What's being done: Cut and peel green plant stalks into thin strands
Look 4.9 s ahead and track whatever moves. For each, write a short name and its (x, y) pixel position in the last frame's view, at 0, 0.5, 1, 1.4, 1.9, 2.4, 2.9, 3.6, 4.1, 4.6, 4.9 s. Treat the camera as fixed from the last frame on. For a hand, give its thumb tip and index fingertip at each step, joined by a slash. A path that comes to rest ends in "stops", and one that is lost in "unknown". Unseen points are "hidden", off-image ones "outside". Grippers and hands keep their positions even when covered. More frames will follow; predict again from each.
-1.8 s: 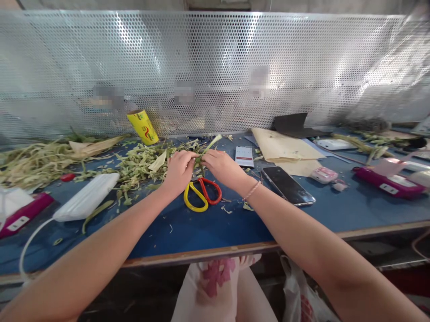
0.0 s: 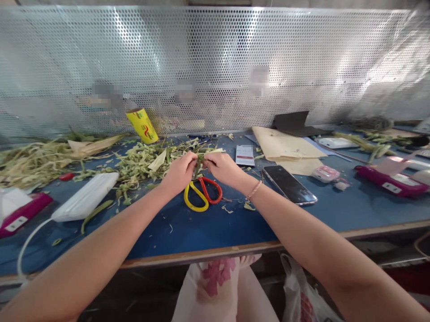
left hand: (194, 162)/(197, 164) (195, 162)/(197, 162) (195, 156)/(192, 154) (196, 155)/(196, 152) (195, 154)/(195, 155) (198, 156)/(194, 155) (203, 164)/(202, 155) (202, 160)/(194, 155) (199, 161)/(192, 153) unknown
right hand: (207, 162)/(208, 170) (205, 160)/(210, 167) (205, 154)/(207, 159) (205, 159)/(206, 161) (203, 160)/(203, 165) (204, 160)/(199, 164) (206, 151)/(207, 154) (206, 151)/(207, 150) (205, 154)/(203, 153) (205, 155)/(200, 154) (201, 166)/(191, 168)

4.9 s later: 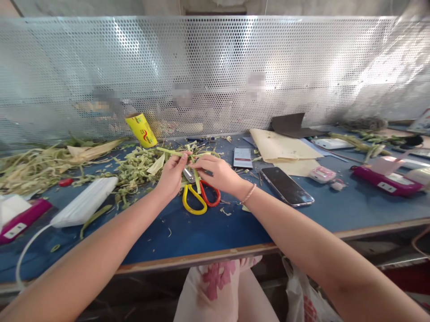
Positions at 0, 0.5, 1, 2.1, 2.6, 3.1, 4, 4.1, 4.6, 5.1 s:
green plant strip bundle: (191, 161) (195, 162) (203, 169) (199, 168) (199, 169) (200, 171) (191, 162) stops
right hand: (199, 169)/(189, 171) (206, 162)/(192, 160) (195, 167)/(187, 166) (194, 166)/(191, 160) (188, 176)/(179, 173) (193, 171)/(191, 173) (205, 169)/(192, 159) (203, 173)/(190, 159) (198, 172)/(189, 161) (200, 172)/(195, 161)

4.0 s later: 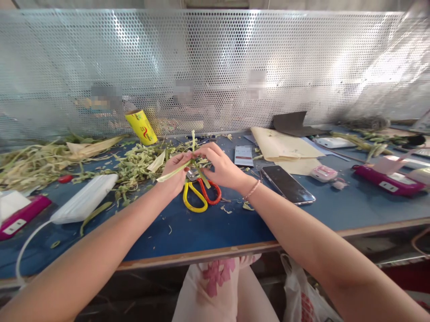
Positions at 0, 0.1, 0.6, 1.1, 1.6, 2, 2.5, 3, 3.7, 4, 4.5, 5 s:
green plant strip bundle: (192, 159) (192, 160) (193, 160) (194, 160) (200, 162) (196, 161) (200, 161) (193, 166) (199, 158) (200, 162) (205, 161) (208, 163)
left hand: (194, 151)/(193, 158) (194, 151)/(193, 157) (196, 153)/(193, 158) (195, 154)/(194, 159) (201, 161)/(201, 158) (198, 162)/(192, 157) (202, 162)/(195, 162) (199, 171)/(201, 165) (203, 162)/(200, 164) (203, 164)/(200, 166) (201, 160)/(198, 165) (207, 169)/(203, 170)
right hand: (206, 166)/(193, 157) (204, 170)/(191, 157) (199, 170)/(190, 158) (201, 169)/(196, 158) (217, 161)/(203, 156) (197, 176)/(189, 169) (201, 161)/(198, 152) (194, 173)/(177, 161) (202, 163)/(189, 148) (201, 167)/(183, 164) (203, 162)/(198, 159) (199, 160)/(211, 170)

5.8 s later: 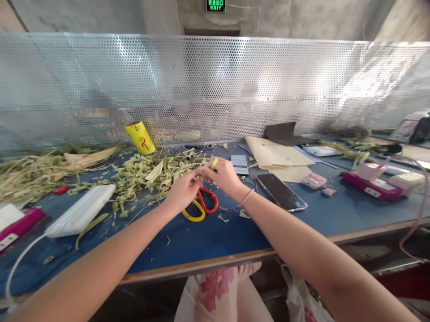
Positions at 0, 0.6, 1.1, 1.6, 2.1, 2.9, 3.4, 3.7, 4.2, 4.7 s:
green plant strip bundle: (206, 172) (209, 170) (210, 172) (204, 173) (196, 171) (198, 168) (197, 175) (196, 176) stops
left hand: (205, 177)/(206, 178) (202, 184)/(207, 173) (211, 182)/(206, 181) (208, 181)/(202, 186) (194, 174)/(191, 183) (197, 175)/(192, 183) (200, 177)/(195, 185) (195, 170)/(199, 181) (199, 172)/(197, 183) (196, 175)/(196, 183)
right hand: (200, 167)/(209, 178) (204, 156)/(213, 168) (206, 152)/(208, 171) (197, 164)/(211, 175) (197, 168)/(203, 178) (200, 166)/(200, 169) (197, 174)/(197, 174) (198, 177)/(197, 176) (202, 171)/(203, 172) (199, 176)/(197, 182)

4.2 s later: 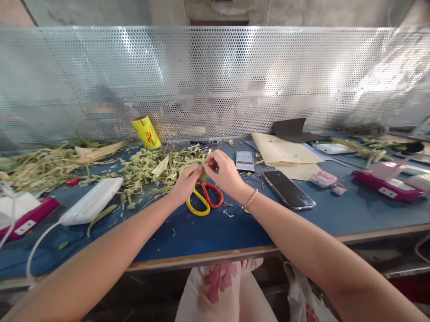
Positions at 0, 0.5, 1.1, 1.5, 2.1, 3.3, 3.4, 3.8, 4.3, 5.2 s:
left hand: (204, 167)/(202, 177) (201, 170)/(201, 178) (203, 169)/(199, 180) (211, 178)/(205, 189) (207, 174)/(202, 178) (203, 165)/(206, 179) (204, 166)/(205, 179) (203, 163)/(205, 174) (206, 164)/(201, 177) (199, 176)/(196, 166)
right hand: (208, 166)/(208, 166) (204, 170)/(202, 176) (209, 158)/(211, 161) (209, 152)/(205, 163) (200, 166)/(204, 175) (204, 162)/(209, 172) (203, 164)/(209, 172) (206, 159)/(206, 168) (209, 155)/(207, 170) (205, 164)/(213, 173)

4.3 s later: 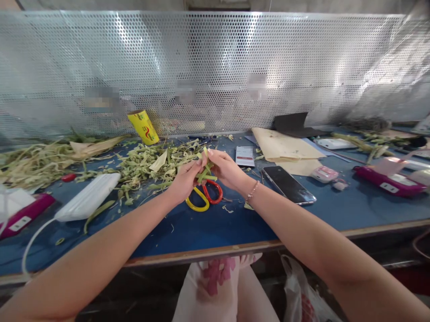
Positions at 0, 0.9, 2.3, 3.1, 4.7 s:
green plant strip bundle: (205, 170) (201, 166) (201, 161) (198, 158) (198, 158)
left hand: (204, 160)/(199, 173) (198, 172)/(194, 162) (196, 161)/(199, 160) (193, 158)/(192, 163) (190, 156)/(190, 160)
right hand: (207, 150)/(206, 165) (203, 160)/(212, 169) (204, 157)/(209, 169) (204, 156)/(202, 158) (203, 156)/(195, 151)

